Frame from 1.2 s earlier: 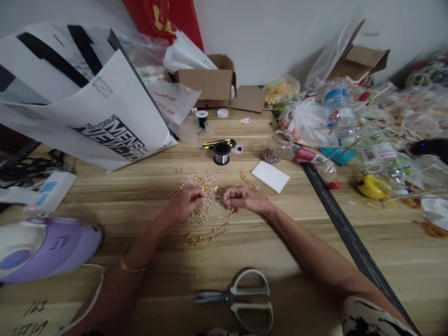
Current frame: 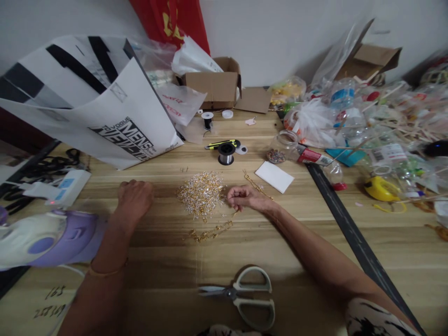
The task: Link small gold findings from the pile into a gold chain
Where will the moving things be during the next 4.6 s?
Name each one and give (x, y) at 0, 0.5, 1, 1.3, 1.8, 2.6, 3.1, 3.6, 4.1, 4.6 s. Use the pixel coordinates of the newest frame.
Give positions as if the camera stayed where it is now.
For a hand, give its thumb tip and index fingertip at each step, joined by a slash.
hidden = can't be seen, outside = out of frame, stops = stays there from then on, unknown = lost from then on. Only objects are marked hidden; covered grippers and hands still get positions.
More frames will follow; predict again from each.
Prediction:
left hand: (154, 189)/(151, 194) (221, 203)/(216, 208) (218, 203)/(215, 208) (217, 198)/(217, 203) (203, 188)/(205, 189) (197, 186)/(201, 181) (184, 177)/(190, 174) (188, 176)/(193, 175) (193, 183)/(194, 185) (199, 206)/(199, 207)

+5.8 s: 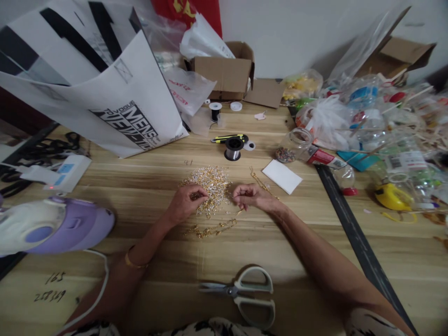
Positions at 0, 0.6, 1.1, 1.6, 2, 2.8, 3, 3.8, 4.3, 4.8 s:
left hand: (208, 196)/(208, 198) (211, 206)/(218, 200) (206, 199)/(206, 202) (208, 202)/(204, 208) (209, 203)/(209, 206) (204, 199)/(204, 201) (207, 196)/(208, 196) (208, 195)/(208, 199) (209, 196)/(208, 201) (209, 201)/(208, 202)

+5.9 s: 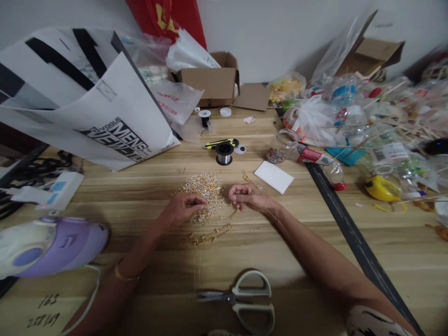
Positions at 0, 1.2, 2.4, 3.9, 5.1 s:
left hand: (205, 206)/(207, 207) (202, 198)/(204, 199) (214, 189)/(213, 195) (206, 188)/(202, 187) (209, 198)/(210, 198)

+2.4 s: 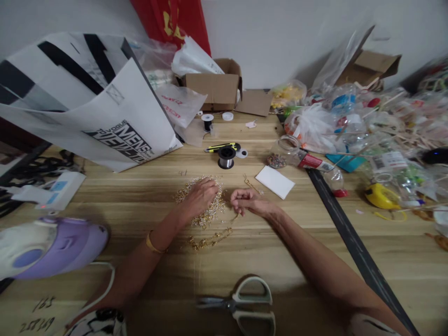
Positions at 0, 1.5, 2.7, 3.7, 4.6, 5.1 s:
left hand: (216, 192)/(215, 198) (209, 192)/(204, 190) (211, 201)/(212, 201) (205, 188)/(208, 189) (187, 208)/(191, 206) (194, 207)/(195, 209)
right hand: (233, 204)/(234, 205) (233, 205)/(233, 205) (233, 205)/(234, 205) (233, 204)/(234, 205) (228, 212)/(230, 214) (223, 215)/(226, 215)

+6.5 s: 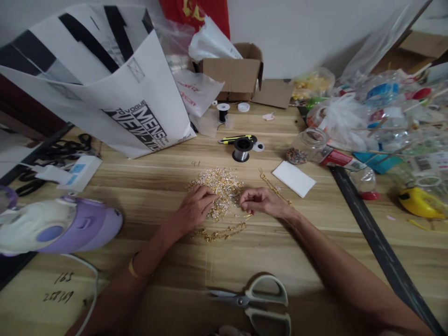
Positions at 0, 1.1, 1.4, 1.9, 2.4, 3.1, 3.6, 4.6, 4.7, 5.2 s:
left hand: (211, 202)/(221, 199) (210, 199)/(218, 196) (214, 198)/(216, 197) (215, 197)/(214, 201) (207, 192)/(209, 192) (207, 191)/(208, 188) (206, 191)/(209, 186) (208, 190)/(210, 186) (208, 190)/(210, 186) (208, 192)/(211, 192)

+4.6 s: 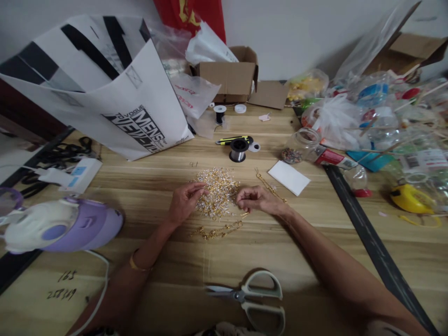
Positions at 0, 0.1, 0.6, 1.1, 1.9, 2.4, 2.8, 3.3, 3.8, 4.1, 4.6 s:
left hand: (205, 190)/(207, 186) (205, 190)/(207, 185) (205, 192)/(208, 192) (210, 197)/(209, 199) (228, 204)/(221, 204) (220, 194)/(218, 195) (222, 205)/(225, 208) (225, 212)/(223, 220) (226, 208)/(226, 213) (223, 201)/(225, 205) (231, 206)/(228, 208)
right hand: (239, 206)/(239, 206) (239, 206)/(239, 206) (241, 203)/(241, 204) (241, 203)/(242, 203) (246, 198)/(245, 197) (245, 198)/(245, 198) (245, 198)/(244, 198) (245, 197)/(245, 197) (245, 198)/(244, 199) (243, 202)/(242, 202) (240, 204)/(240, 204)

